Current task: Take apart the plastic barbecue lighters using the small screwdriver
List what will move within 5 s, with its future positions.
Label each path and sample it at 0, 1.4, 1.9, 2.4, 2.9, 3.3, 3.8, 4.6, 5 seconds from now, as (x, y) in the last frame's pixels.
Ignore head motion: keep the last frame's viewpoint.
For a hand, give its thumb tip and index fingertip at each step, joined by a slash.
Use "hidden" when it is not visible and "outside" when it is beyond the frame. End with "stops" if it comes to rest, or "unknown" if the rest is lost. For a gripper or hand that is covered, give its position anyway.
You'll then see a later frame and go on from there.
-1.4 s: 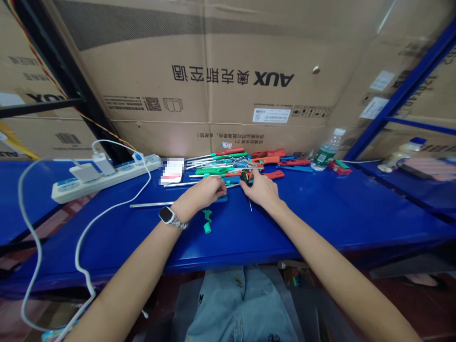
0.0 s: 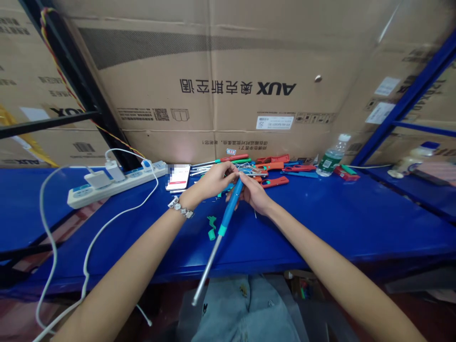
blue barbecue lighter: (231, 207) (243, 214) (243, 215) (245, 212) (247, 209) (233, 185) (233, 189) (226, 201) (243, 213)
green lighter collar: (222, 230) (247, 236) (246, 238) (249, 234) (251, 228) (222, 188) (223, 167) (217, 172) (217, 168)
left hand: (239, 173)/(236, 177) (233, 178)/(231, 187) (234, 180)/(229, 192) (229, 177)/(225, 188) (222, 189)/(212, 198) (236, 195)/(235, 181) (231, 169)/(229, 180) (217, 159)/(222, 171) (238, 170)/(242, 178)
right hand: (237, 172)/(231, 181) (233, 175)/(234, 183) (231, 176)/(234, 183) (236, 173)/(237, 180) (238, 173)/(241, 182) (247, 170)/(243, 177) (230, 182)/(229, 193) (219, 190)/(224, 202) (230, 179)/(227, 183)

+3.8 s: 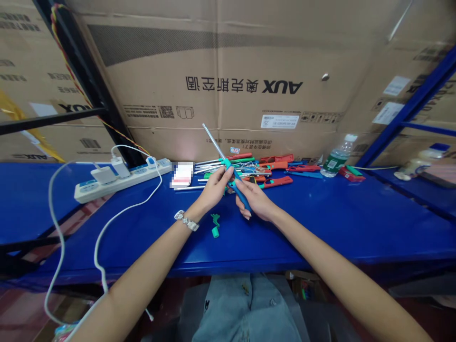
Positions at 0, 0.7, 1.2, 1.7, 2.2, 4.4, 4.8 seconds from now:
blue barbecue lighter: (237, 187) (230, 198) (247, 211) (251, 220) (253, 218) (233, 176) (234, 179)
left hand: (236, 167)/(234, 178) (222, 157)/(227, 168) (242, 168)/(247, 177) (223, 153)/(225, 159) (221, 151)/(225, 153) (236, 174)/(238, 167) (234, 172)/(234, 168)
right hand: (234, 180)/(233, 191) (224, 188)/(228, 200) (235, 177)/(231, 181) (228, 186)/(226, 191) (232, 179)/(236, 192) unknown

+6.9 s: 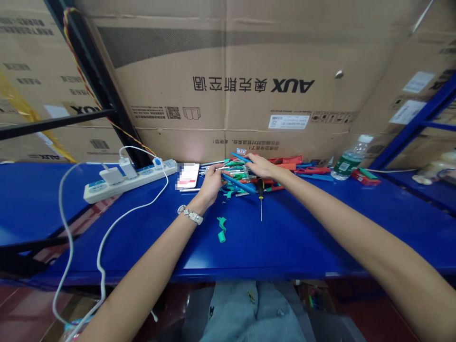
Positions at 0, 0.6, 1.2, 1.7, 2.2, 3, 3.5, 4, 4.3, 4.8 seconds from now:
blue barbecue lighter: (244, 160) (239, 160) (242, 157) (250, 151) (244, 186) (297, 164) (304, 166) stops
green plastic lighter cap: (222, 237) (222, 237) (222, 237) (222, 237) (222, 237) (222, 237) (222, 237) (222, 237) (222, 237) (225, 219)
small green plastic piece: (222, 222) (222, 222) (222, 222) (222, 222) (222, 222) (222, 222) (222, 222) (222, 222) (222, 218) (223, 211)
lighter mechanism with metal tube: (229, 166) (235, 166) (240, 165) (237, 166) hidden hidden hidden hidden hidden hidden
right hand: (246, 163)/(242, 159) (240, 158)/(242, 166) (242, 156)/(250, 168) (253, 148)/(259, 164) (249, 164)/(249, 178) (308, 170)/(301, 164) (310, 168)/(311, 156) (265, 195)/(268, 197) (240, 213)/(243, 217) (223, 228)/(227, 216)

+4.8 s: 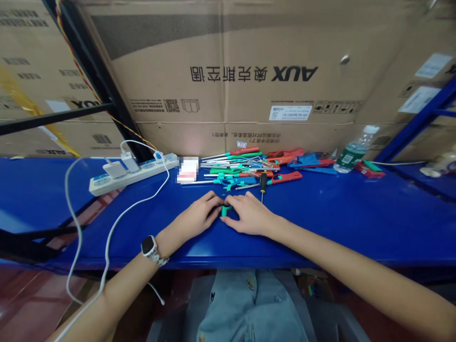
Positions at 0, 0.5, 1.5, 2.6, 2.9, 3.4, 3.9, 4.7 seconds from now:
black and yellow screwdriver: (263, 181) (263, 181) (263, 181) (263, 181) (257, 203) (242, 192) (254, 165) (268, 163)
red barbecue lighter: (286, 178) (286, 178) (286, 178) (285, 177) (279, 181) (271, 187) (250, 201) (235, 200)
green plastic lighter cap: (224, 211) (229, 202) (231, 203) hidden hidden hidden hidden hidden
left hand: (221, 208)/(225, 208) (226, 205)/(226, 202) (231, 166)/(230, 163) (238, 195)/(237, 192) (232, 203)/(231, 205) (226, 202)/(226, 200) (234, 202)/(230, 195) (246, 204)/(240, 200)
right hand: (222, 220)/(226, 208) (233, 208)/(229, 203) (230, 206)/(230, 205) (250, 194)/(249, 193) (246, 200)/(243, 197) (245, 198)/(244, 193) (246, 166)/(254, 169) (256, 167)/(265, 168)

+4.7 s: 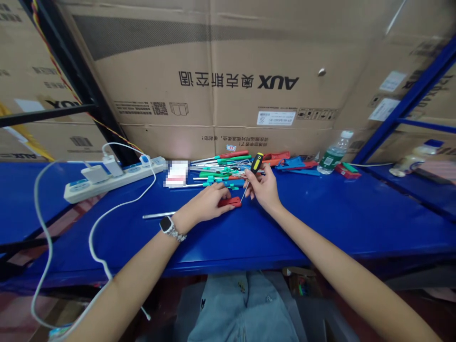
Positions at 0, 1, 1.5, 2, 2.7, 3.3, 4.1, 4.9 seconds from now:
black and yellow screwdriver: (256, 165) (238, 170) (239, 169) (242, 168) (237, 169) stops
left hand: (236, 207)/(230, 203) (230, 206)/(224, 203) (231, 206)/(226, 204) (248, 162)/(253, 158) (240, 157)/(243, 158) (241, 158)/(248, 155) (238, 155)/(243, 155) (245, 158)/(240, 158)
right hand: (244, 169)/(254, 170) (227, 178)/(238, 178) (229, 181)/(233, 180) (231, 180)/(233, 183) (228, 180)/(234, 183) (225, 180)/(232, 182) (226, 178)/(237, 182) (225, 179)/(239, 183)

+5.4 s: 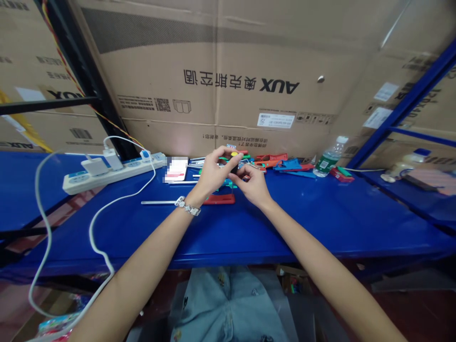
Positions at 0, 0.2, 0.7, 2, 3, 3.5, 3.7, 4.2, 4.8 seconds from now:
black and yellow screwdriver: (234, 165) (238, 164) (235, 167) (237, 165) (237, 166) (235, 165) (238, 165) (246, 171) (248, 189)
left hand: (242, 155)/(240, 155) (241, 156)/(243, 154) (243, 156)/(241, 159) (242, 156)/(243, 156) (242, 159)/(237, 157) (242, 156)/(235, 156) (229, 153)/(227, 158) (232, 195)/(233, 197) (232, 194)/(232, 197)
right hand: (227, 173)/(238, 179) (230, 174)/(234, 178) (227, 177)/(233, 179) (229, 175)/(232, 178) (227, 176)/(235, 178) (226, 176)/(236, 178) (230, 173)/(231, 176) (240, 176)/(249, 184) (244, 191)/(252, 196)

